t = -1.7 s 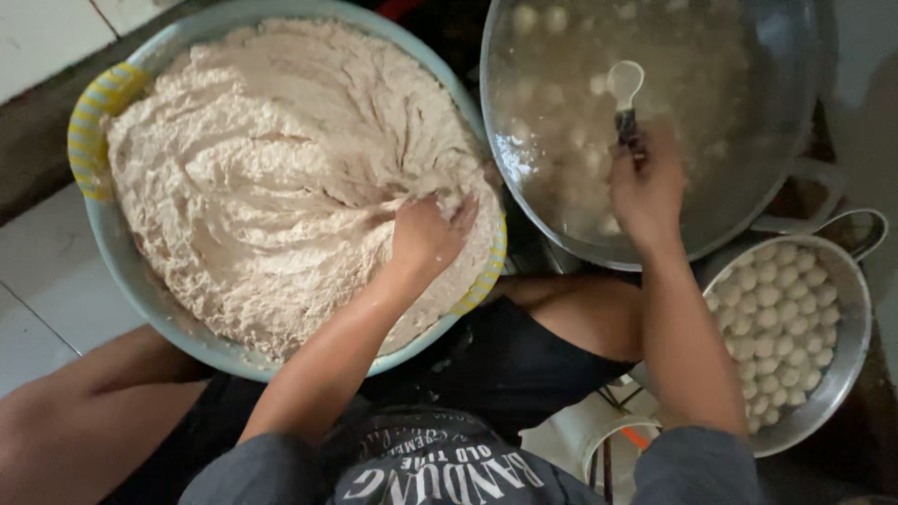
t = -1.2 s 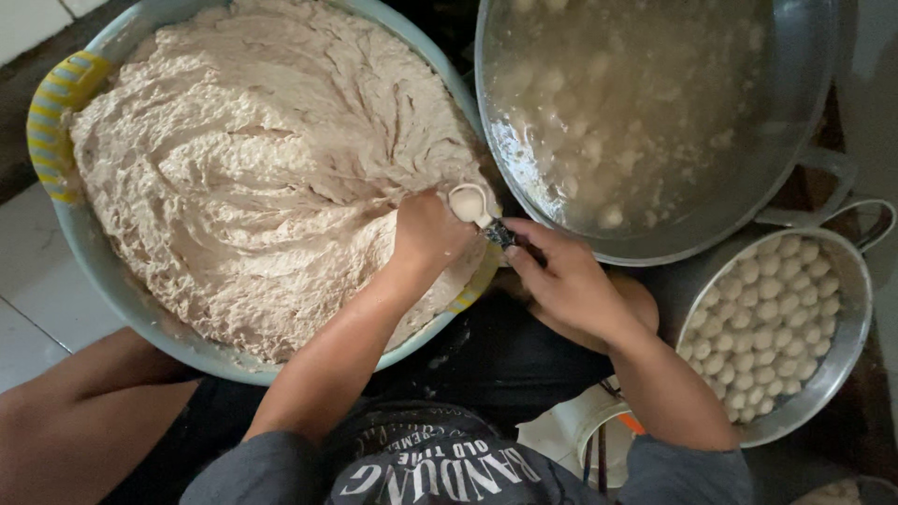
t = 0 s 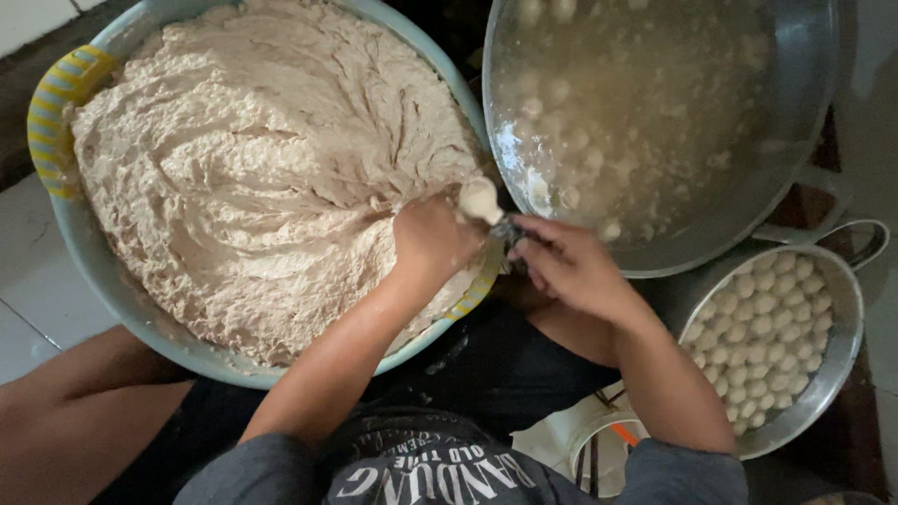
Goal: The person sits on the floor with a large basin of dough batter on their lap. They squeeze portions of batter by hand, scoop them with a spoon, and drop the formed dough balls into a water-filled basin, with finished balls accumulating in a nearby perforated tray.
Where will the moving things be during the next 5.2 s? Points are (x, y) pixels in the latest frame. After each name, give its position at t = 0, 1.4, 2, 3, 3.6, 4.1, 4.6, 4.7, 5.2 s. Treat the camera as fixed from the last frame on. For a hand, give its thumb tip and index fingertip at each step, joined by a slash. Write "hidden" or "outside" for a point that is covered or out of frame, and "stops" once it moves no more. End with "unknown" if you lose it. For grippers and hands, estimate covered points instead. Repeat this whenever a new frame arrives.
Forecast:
small scoop spoon with dark handle: (497, 219) (624, 103) (626, 114) (607, 141) (498, 236) (619, 153) (504, 241) (496, 246) (625, 162)
left hand: (481, 215)/(456, 203) (506, 221)/(475, 209) (471, 185)/(444, 185) (483, 211)/(449, 191) (482, 227)/(475, 215) (489, 220)/(451, 209) (484, 230)/(474, 215) (480, 234)/(471, 224) (352, 189)/(303, 209)
right hand: (528, 247)/(514, 220) (614, 130)/(619, 104) (620, 151)/(627, 135) (612, 174)/(617, 144) (520, 269)/(509, 235) (622, 184)/(628, 155) (523, 277)/(510, 242) (516, 280)/(502, 247) (618, 189)/(608, 193)

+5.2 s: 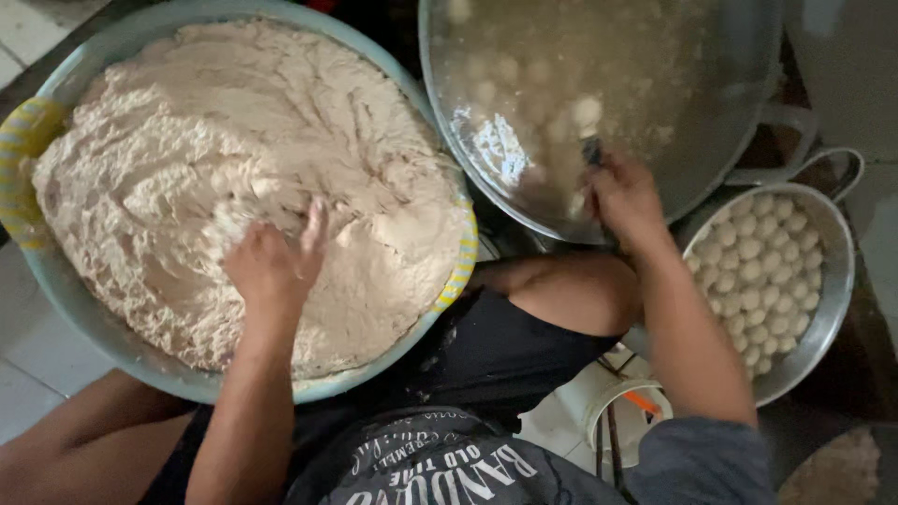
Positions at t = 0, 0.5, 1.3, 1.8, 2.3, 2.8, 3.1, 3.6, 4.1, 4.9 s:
small scoop spoon with dark handle: (589, 136) (641, 115) (518, 193) (786, 481) outside outside outside outside outside outside
left hand: (324, 205)/(280, 232) (469, 218)/(427, 229) (368, 195)/(336, 187) (345, 168)/(307, 155) (340, 156)/(300, 142) (362, 162)/(324, 144) (365, 168)/(329, 144) (369, 173)/(335, 142) (361, 173)/(322, 146) (364, 176)/(308, 172)
right hand: (587, 163)/(578, 169) (639, 146)/(650, 124) (514, 237)/(531, 206) (770, 478)/(812, 487) outside outside outside outside outside (705, 503)/outside

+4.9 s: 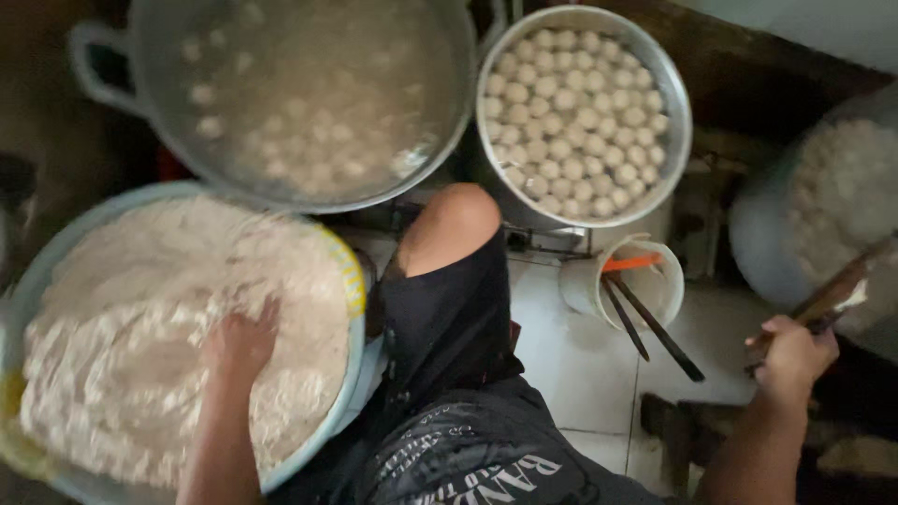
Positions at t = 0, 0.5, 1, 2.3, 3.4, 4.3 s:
small scoop spoon with dark handle: (833, 313) hidden hidden (382, 259) (391, 259) (391, 236)
left hand: (279, 290)/(247, 318) (336, 342)/(269, 318) (253, 238)/(234, 258) (365, 281)/(346, 291) (367, 275)/(350, 276) (360, 266)/(342, 265)

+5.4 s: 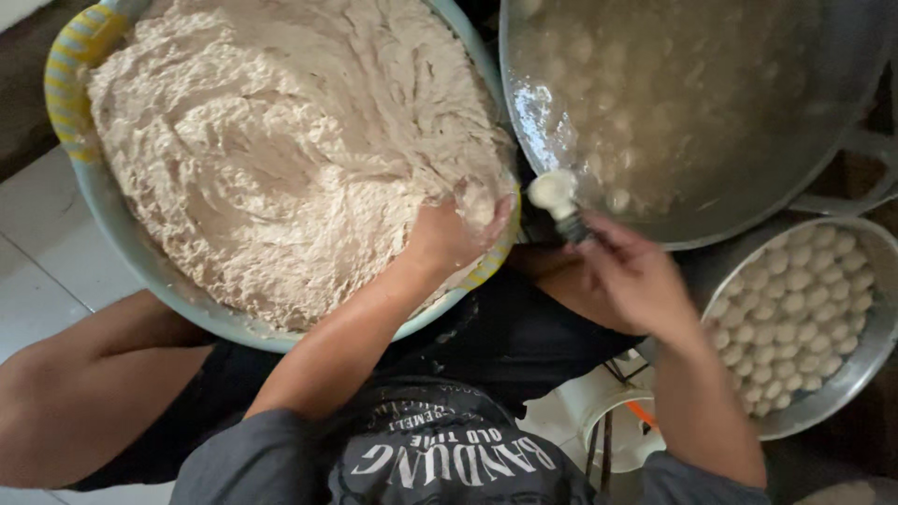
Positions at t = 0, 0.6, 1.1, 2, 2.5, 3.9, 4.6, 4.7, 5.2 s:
small scoop spoon with dark handle: (564, 213) (555, 193) (564, 142) (670, 119) (623, 127) (515, 213) (606, 187) (542, 210) (557, 177)
left hand: (504, 205)/(484, 189) (499, 208)/(465, 190) (466, 202)/(432, 212) (495, 155)/(437, 154) (491, 159)/(470, 140) (496, 209)/(482, 197) (506, 193)/(479, 181) (507, 202)/(487, 185) (499, 218)/(455, 207)
right hand: (590, 248)/(584, 215) (581, 222)/(563, 199) (596, 172)/(583, 135) (644, 127)/(655, 102) (625, 169)/(619, 148) (539, 245)/(535, 206) (616, 225)/(609, 201) (576, 244)/(569, 211) (579, 207)/(566, 194)

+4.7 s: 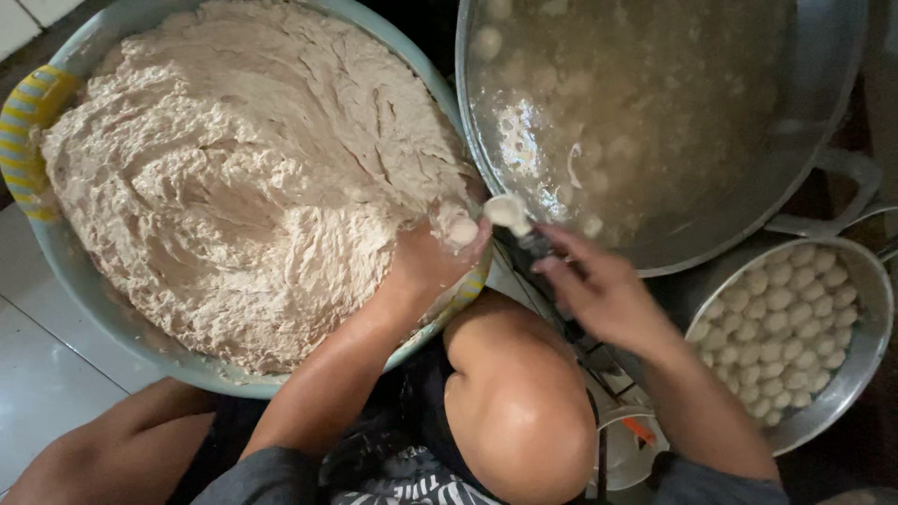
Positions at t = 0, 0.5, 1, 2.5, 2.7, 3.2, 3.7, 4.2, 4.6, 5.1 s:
small scoop spoon with dark handle: (522, 230) (536, 197) (655, 113) (487, 232) (481, 226) (599, 61) (545, 158) (490, 201) (544, 127) (482, 220)
left hand: (487, 224)/(467, 207) (479, 241)/(436, 230) (468, 213)/(436, 204) (477, 228)/(463, 212) (463, 229)/(428, 211) (404, 159)/(362, 191) (467, 192)/(446, 178) (473, 210)/(434, 183) (470, 201)/(454, 189) (470, 213)/(445, 191)
right hand: (557, 265)/(549, 230) (559, 226)/(547, 212) (655, 148)/(666, 119) (516, 264)/(509, 226) (509, 255)/(499, 222) (604, 97)/(611, 63) (573, 192)/(565, 171) (526, 227)/(511, 194) (559, 176)/(550, 141) (518, 246)/(502, 212)

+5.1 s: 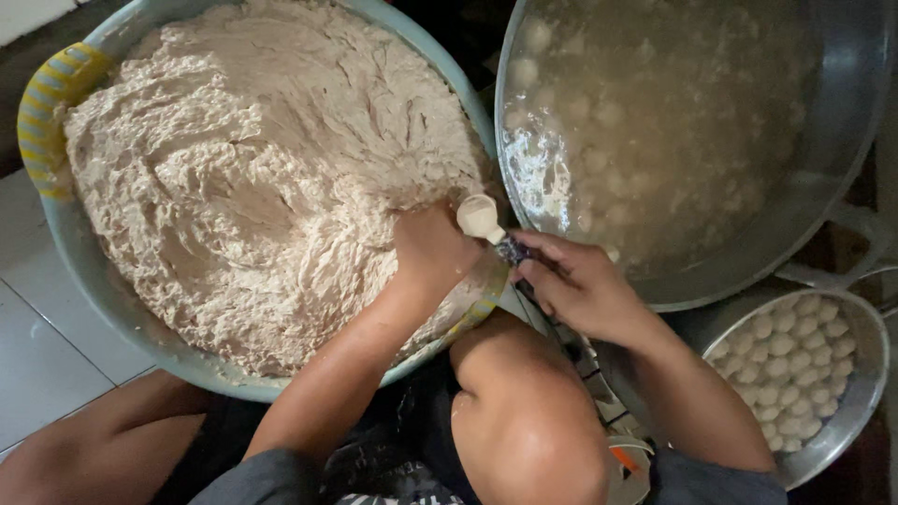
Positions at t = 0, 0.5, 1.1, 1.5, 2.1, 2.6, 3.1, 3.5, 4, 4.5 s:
small scoop spoon with dark handle: (497, 236) (622, 119) (506, 242) (664, 164) (531, 245) (573, 246) (573, 251) (515, 268) (667, 218) (536, 254)
left hand: (484, 227)/(461, 203) (491, 226)/(470, 210) (489, 235)/(463, 208) (483, 238)/(437, 225) (494, 235)/(480, 213) (497, 246)/(465, 214) (497, 236)/(473, 219) (502, 248)/(477, 239) (492, 242)/(456, 216) (501, 240)/(484, 230)
right hand: (531, 266)/(517, 230) (625, 168)/(624, 132) (535, 273)/(524, 241) (665, 202)/(680, 178) (559, 280)/(555, 248) (586, 282)/(585, 249) (593, 285)/(591, 252) (538, 298)/(527, 267) (673, 255)/(687, 227) (560, 292)/(556, 256)

